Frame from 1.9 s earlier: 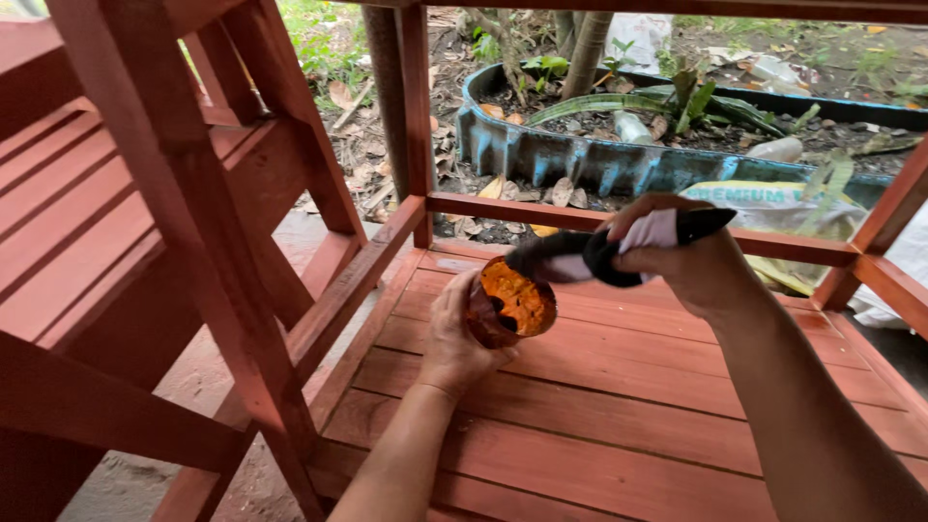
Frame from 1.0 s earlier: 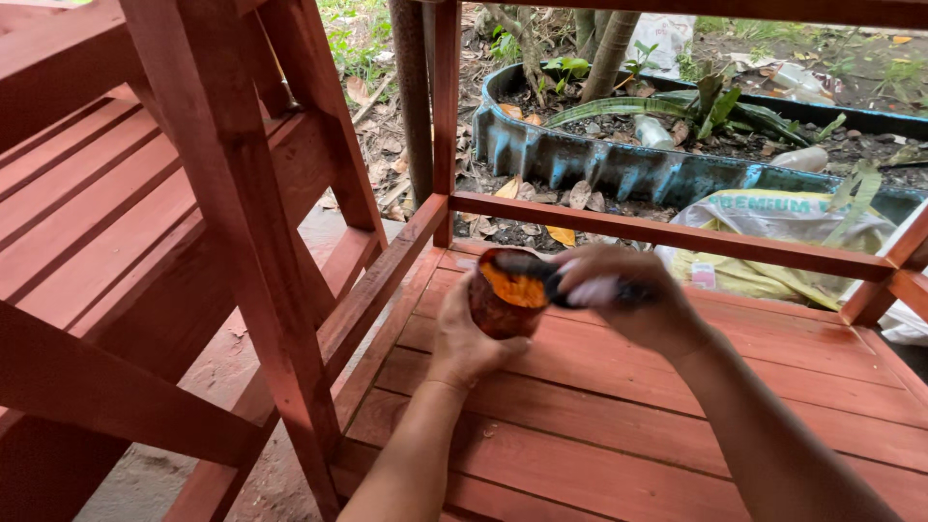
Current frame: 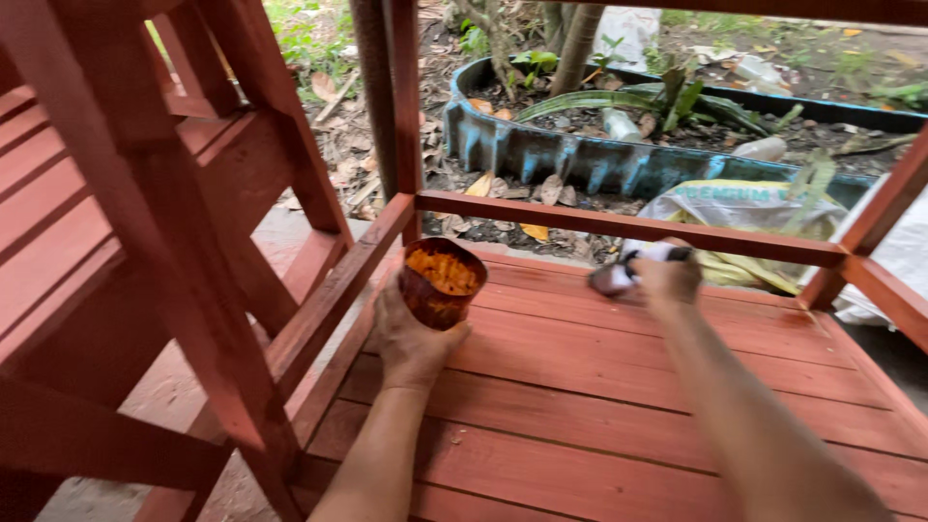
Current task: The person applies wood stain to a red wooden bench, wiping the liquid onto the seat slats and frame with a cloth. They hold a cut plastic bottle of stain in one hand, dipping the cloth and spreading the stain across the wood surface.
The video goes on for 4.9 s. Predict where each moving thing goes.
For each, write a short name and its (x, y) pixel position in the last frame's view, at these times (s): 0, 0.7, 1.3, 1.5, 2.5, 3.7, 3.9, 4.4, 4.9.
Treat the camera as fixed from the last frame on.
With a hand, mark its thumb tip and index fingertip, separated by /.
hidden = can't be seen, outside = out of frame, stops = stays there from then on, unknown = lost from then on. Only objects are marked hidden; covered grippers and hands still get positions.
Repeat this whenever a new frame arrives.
cut plastic bottle stained amber: (441, 283) (419, 290) (433, 305) (441, 308) (460, 317) (451, 304) (449, 305) (436, 309) (487, 322)
black brush wrapped in cloth: (635, 268) (657, 280) (492, 256) (476, 252) (640, 277) (540, 283) (606, 295) (752, 324) (767, 313)
left hand: (466, 321)/(399, 268) (447, 323)/(371, 280) (461, 334)/(384, 296) (468, 338)/(389, 300) (484, 353)/(409, 300) (478, 341)/(403, 289) (477, 343)/(401, 290) (466, 350)/(391, 293) (511, 366)/(442, 298)
right hand: (635, 260)/(651, 249) (662, 269)/(678, 271) (488, 246)/(501, 243) (469, 242)/(482, 239) (641, 260)/(656, 260) (537, 277)/(539, 278) (609, 289)/(606, 285) (753, 323)/(750, 314) (769, 300)/(780, 288)

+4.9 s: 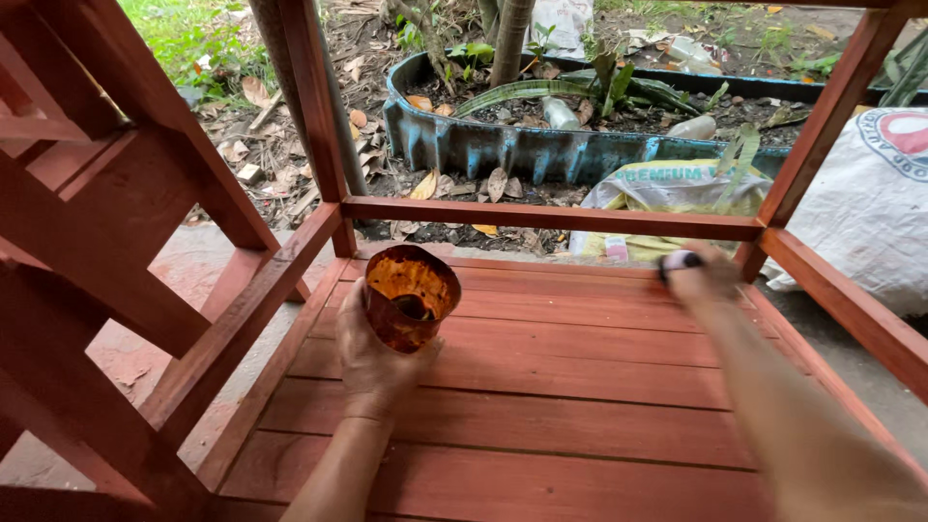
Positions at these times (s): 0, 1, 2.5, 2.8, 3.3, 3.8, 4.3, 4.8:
cut plastic bottle stained amber: (409, 297) (424, 299) (423, 296) (422, 296) (415, 293) (353, 303) (321, 340) (333, 338)
black brush wrapped in cloth: (674, 265) (695, 281) (751, 260) (739, 269) (738, 255) (615, 259) (421, 247) (395, 248)
left hand: (437, 336)/(361, 279) (462, 338)/(385, 284) (459, 333)/(379, 280) (459, 333)/(381, 280) (454, 330)/(372, 279) (374, 340)/(293, 286) (361, 371)/(269, 332) (370, 371)/(273, 328)
right hand: (674, 253)/(682, 242) (698, 281)/(697, 275) (749, 247)/(760, 246) (746, 259)/(742, 260) (740, 245)/(744, 248) (611, 251)/(618, 240) (419, 240)/(427, 236) (392, 235)/(399, 236)

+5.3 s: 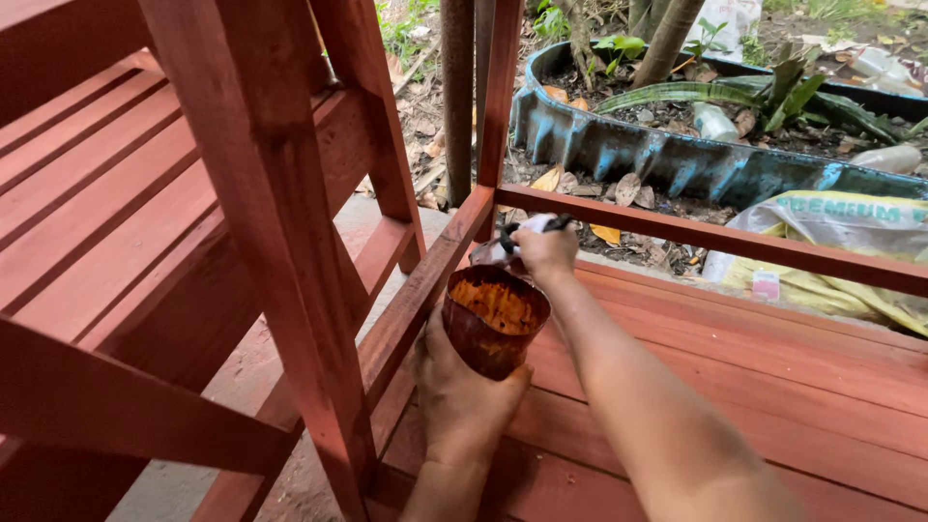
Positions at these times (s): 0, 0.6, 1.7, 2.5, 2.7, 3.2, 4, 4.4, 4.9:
cut plastic bottle stained amber: (493, 320) (491, 311) (509, 304) (508, 300) (509, 302) (513, 304) (519, 307) (519, 306) (547, 318)
black brush wrapped in cloth: (515, 241) (650, 268) outside (546, 241) (519, 232) (662, 257) outside outside (719, 284)
left hand: (524, 364)/(437, 299) (522, 356)/(442, 290) (534, 356)/(461, 280) (534, 347)/(450, 278) (531, 342)/(455, 278) (532, 345)/(457, 275) (534, 353)/(479, 282) (537, 355)/(479, 281) (554, 362)/(508, 288)
right hand: (516, 230)/(528, 227) (657, 258)/(665, 264) outside (544, 237)/(553, 228) (516, 238)/(520, 227) (663, 255)/(660, 239) outside outside (717, 293)/(717, 279)

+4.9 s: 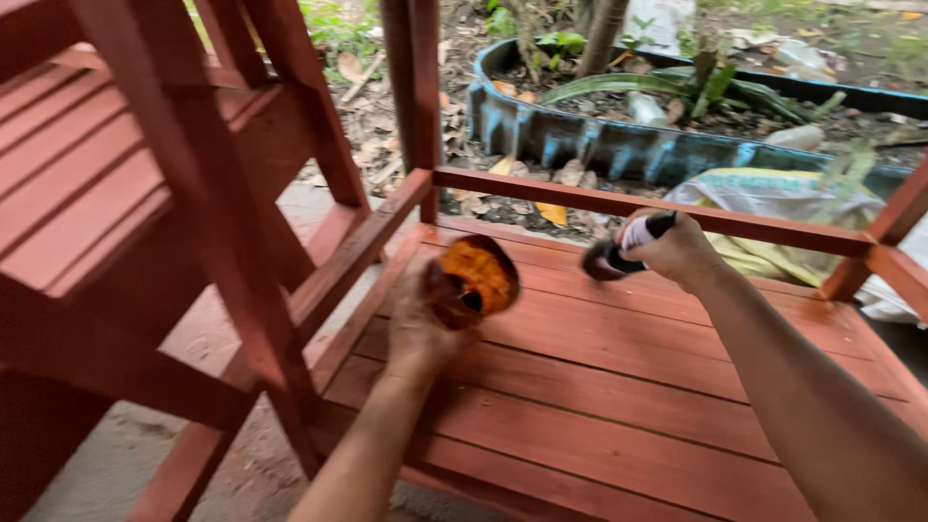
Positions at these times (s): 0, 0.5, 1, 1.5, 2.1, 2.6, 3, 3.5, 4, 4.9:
cut plastic bottle stained amber: (471, 281) (473, 280) (468, 274) (433, 266) (423, 265) (410, 292) (412, 291) stops
black brush wrapped in cloth: (624, 248) (525, 266) (500, 259) (581, 228) (615, 261) (631, 267) (487, 238) (510, 242) (766, 290) (887, 302)
left hand: (480, 319)/(435, 256) (480, 314)/(436, 256) (482, 313)/(435, 252) (457, 303)/(386, 252) (453, 301)/(377, 248) (443, 328)/(360, 279) (448, 326)/(366, 282) (451, 327)/(365, 276) (452, 332)/(378, 277) (457, 329)/(377, 279)
right hand: (623, 255)/(622, 243) (535, 276)/(529, 266) (504, 269)/(499, 258) (588, 214)/(592, 213) (617, 246)/(630, 249) (635, 253)/(655, 250) (488, 230)/(498, 230) (508, 232)/(526, 224) (766, 280)/(787, 279) (871, 307)/(896, 298)

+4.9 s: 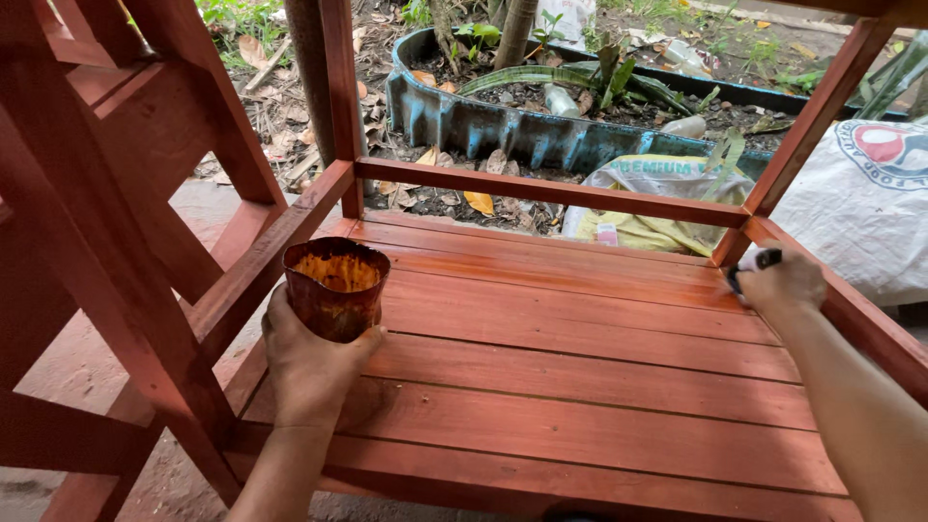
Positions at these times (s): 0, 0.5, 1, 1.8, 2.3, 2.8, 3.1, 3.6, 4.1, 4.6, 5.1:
black brush wrapped in cloth: (747, 270) (746, 282) (563, 264) (388, 220) (461, 239) (634, 260) (724, 273) (750, 271) (561, 255) (403, 234) (408, 207)
right hand: (735, 276)/(752, 266) (747, 281)/(754, 261) (557, 262)/(575, 238) (377, 218)/(385, 219) (459, 227)/(467, 225) (634, 252)/(649, 251) (723, 264)/(740, 265) (749, 267)/(762, 262) (556, 250)/(570, 241) (400, 231)/(408, 227) (408, 194)/(413, 197)

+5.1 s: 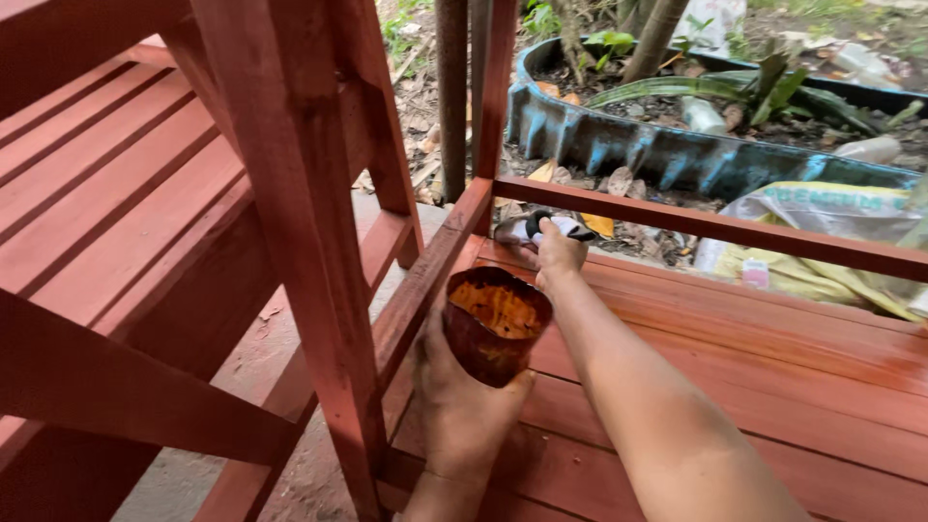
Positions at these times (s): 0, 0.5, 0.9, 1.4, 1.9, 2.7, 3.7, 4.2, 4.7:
cut plastic bottle stained amber: (494, 325) (497, 327) (491, 330) (503, 328) (504, 329) (541, 339) (575, 369) (553, 351) (485, 359)
black brush wrapped in cloth: (541, 228) (514, 239) (533, 245) (637, 283) outside (624, 270) (610, 369) (717, 293) (624, 303)
left hand: (529, 366)/(435, 300) (527, 367)/(439, 299) (520, 367)/(433, 304) (531, 370)/(453, 294) (538, 379)/(450, 304) (558, 385)/(496, 304) (568, 404)/(541, 318) (560, 402)/(501, 322) (525, 404)/(422, 347)
right hand: (543, 214)/(546, 217) (516, 228)/(519, 228) (539, 234)/(540, 237) (645, 272)/(659, 260) outside (623, 263)/(630, 258) (610, 395)/(600, 381) (752, 276)/(735, 269) (636, 289)/(639, 283)

